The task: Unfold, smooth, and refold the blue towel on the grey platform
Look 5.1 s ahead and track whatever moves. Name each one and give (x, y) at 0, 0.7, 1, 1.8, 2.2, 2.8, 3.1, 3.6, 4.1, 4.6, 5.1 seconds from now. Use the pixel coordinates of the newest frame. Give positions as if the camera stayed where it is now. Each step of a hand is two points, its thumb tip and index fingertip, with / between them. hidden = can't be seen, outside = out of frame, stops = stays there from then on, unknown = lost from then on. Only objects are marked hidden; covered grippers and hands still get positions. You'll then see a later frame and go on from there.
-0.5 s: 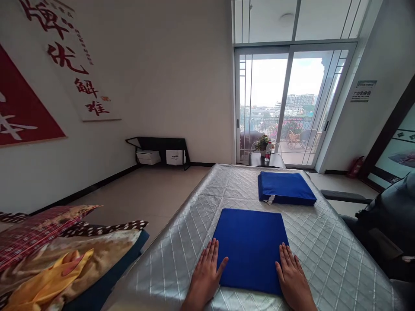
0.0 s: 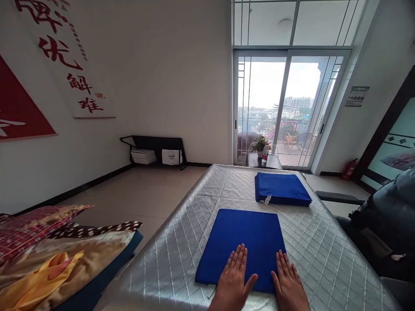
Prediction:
left hand: (253, 279)/(247, 251) (225, 270)/(218, 249) (217, 269)/(208, 247) (241, 268)/(237, 243) (274, 259)/(272, 239) (227, 240)/(222, 226) (227, 241)/(222, 225) (226, 237)/(220, 224) (274, 238)/(272, 224) (237, 222)/(231, 212) (230, 220)/(223, 211)
right hand: (274, 275)/(276, 257) (274, 274)/(276, 256) (274, 275)/(275, 257) (272, 253)/(274, 238) (272, 254)/(274, 240) (272, 253)/(275, 239) (271, 239)/(274, 226) (269, 229)/(272, 219) (272, 232)/(270, 221) (270, 228)/(272, 219) (269, 228)/(272, 219)

